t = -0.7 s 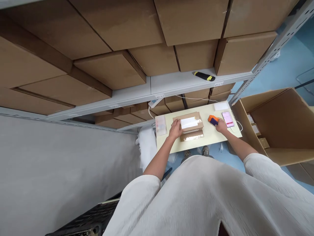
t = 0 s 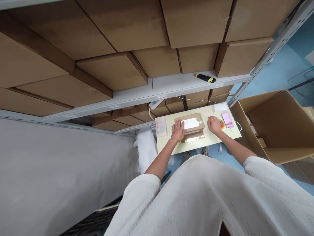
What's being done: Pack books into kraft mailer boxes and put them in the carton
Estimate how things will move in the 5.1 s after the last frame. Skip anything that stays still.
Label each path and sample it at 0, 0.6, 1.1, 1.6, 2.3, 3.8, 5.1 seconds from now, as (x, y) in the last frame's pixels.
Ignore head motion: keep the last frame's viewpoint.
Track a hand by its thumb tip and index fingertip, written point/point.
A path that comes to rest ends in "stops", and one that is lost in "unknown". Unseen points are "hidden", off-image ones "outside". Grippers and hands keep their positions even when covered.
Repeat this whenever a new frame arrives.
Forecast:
small kraft mailer box: (190, 126) (189, 126) (188, 117) (188, 122) (187, 120) (189, 125) (191, 126)
left hand: (186, 130)/(185, 121) (184, 125)/(178, 118) (179, 119)/(171, 111) (181, 129)/(174, 122) (176, 122)/(168, 120) (184, 137)/(183, 128) (160, 129)/(157, 128)
right hand: (207, 122)/(207, 119) (197, 123)/(198, 115) (199, 114)/(204, 105) (201, 124)/(202, 120) (203, 117)/(202, 115) (197, 132)/(194, 114) (199, 134)/(196, 115)

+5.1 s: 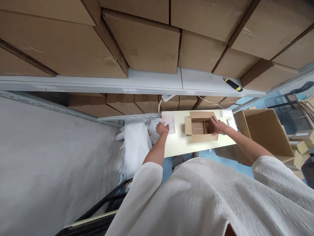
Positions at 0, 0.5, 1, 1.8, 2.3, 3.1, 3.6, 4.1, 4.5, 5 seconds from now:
wrapped pink and white book: (168, 122) (169, 122) (176, 114) (211, 129) (210, 131) (210, 131) hidden hidden hidden hidden
left hand: (168, 125)/(163, 124) (168, 126)/(164, 123) (171, 119)/(167, 117) (198, 126)/(199, 123) (188, 123)/(186, 117) (199, 134)/(195, 122) (195, 128)/(192, 115) (197, 128)/(192, 119) (197, 129)/(194, 122) (203, 132)/(204, 126)
right hand: (211, 136)/(209, 117) (211, 136)/(209, 117) (210, 135)/(208, 117) (211, 134)/(212, 117) (216, 127)/(218, 117) (219, 121)/(214, 118) (216, 115)/(216, 108) (212, 127)/(211, 121) (205, 132)/(209, 119) (216, 127)/(216, 121)

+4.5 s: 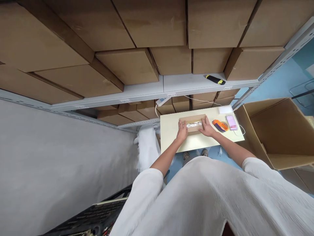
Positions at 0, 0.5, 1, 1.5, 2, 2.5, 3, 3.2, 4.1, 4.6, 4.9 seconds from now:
orange and blue tape dispenser: (220, 126) (220, 126) (219, 125) (219, 119) (199, 116) (201, 116) (210, 117) (210, 117) (207, 118) (201, 117) (198, 118)
left hand: (188, 128)/(186, 121) (194, 130)/(196, 124) (194, 130)/(194, 124) (194, 129)/(195, 124) (194, 129)/(195, 124) (194, 130)/(196, 124) (192, 125)/(195, 122) (198, 115)/(198, 114) (199, 118)/(195, 113) (191, 119)/(184, 115) (177, 122)/(171, 120)
right hand: (197, 129)/(201, 117) (210, 124)/(210, 118) (218, 129)/(219, 128) (221, 120)/(221, 120) (203, 114)/(203, 110) (203, 122)/(206, 116) (211, 124)/(212, 117) (210, 123)/(211, 117) (209, 123)/(211, 118) (203, 124)/(206, 118) (202, 122)/(204, 118)

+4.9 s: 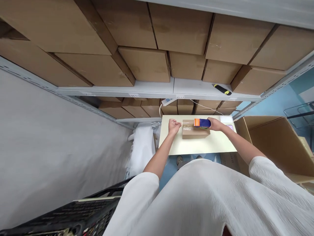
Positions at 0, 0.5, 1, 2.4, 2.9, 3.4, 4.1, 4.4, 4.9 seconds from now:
orange and blue tape dispenser: (202, 123) (196, 123) (196, 124) (196, 125) (221, 125) (218, 127) (213, 126) (213, 128) (224, 126)
right hand: (205, 128)/(207, 124) (199, 127)/(202, 123) (198, 128)/(201, 123) (203, 128)/(202, 124) (228, 128)/(225, 125) (226, 129)/(223, 126) (217, 129)/(215, 123) (216, 130)/(214, 125) (222, 125)/(224, 129)

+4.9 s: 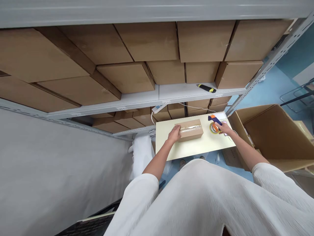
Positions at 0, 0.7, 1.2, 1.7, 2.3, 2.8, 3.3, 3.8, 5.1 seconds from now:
orange and blue tape dispenser: (215, 123) (184, 91) (184, 90) stops
white shipping label: (220, 115) (220, 115) (220, 115) (220, 115) (218, 114) (217, 116) (217, 114) (220, 113) (208, 112)
left hand: (180, 135)/(181, 126) (181, 136)/(183, 127) (180, 136)/(183, 128) (193, 129)/(195, 124) (212, 125)/(213, 122) (210, 126)/(212, 123) (214, 120)/(215, 119) (218, 115)/(219, 117) (208, 113)/(209, 114)
right hand: (213, 122)/(217, 125) (189, 94)/(188, 90) (192, 96)/(191, 87) (221, 113)/(219, 111) (221, 118)/(219, 118) (213, 118)/(215, 118) (218, 115)/(218, 116) (224, 113)/(223, 114) (231, 116)/(230, 113)

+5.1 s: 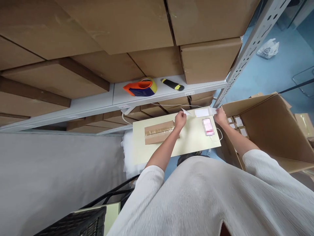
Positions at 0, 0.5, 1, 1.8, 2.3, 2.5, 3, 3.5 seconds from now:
white shipping label: (185, 112) (178, 120) (157, 128) (160, 133) stops
left hand: (184, 115)/(185, 115) (171, 120)/(165, 113) (149, 127)/(150, 126) (152, 136)/(151, 129) (151, 136)/(153, 130) (154, 140)/(159, 131) (158, 145)/(158, 131) (157, 145)/(151, 131)
right hand: (216, 115)/(215, 111) (183, 121)/(184, 120) (160, 129)/(167, 127) (168, 132)/(167, 125) (168, 132)/(168, 127) (161, 138)/(161, 130) (163, 144)/(165, 129) (165, 139)/(173, 127)

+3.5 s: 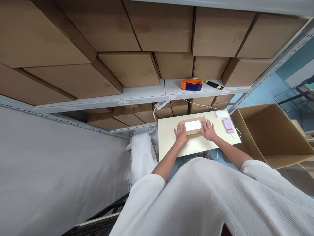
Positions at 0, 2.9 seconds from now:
small kraft mailer box: (193, 127) (243, 139)
white shipping label: (193, 125) (244, 139)
left hand: (189, 136)/(184, 123) (241, 139)/(236, 137)
right hand: (199, 130)/(203, 121) (251, 142)/(252, 139)

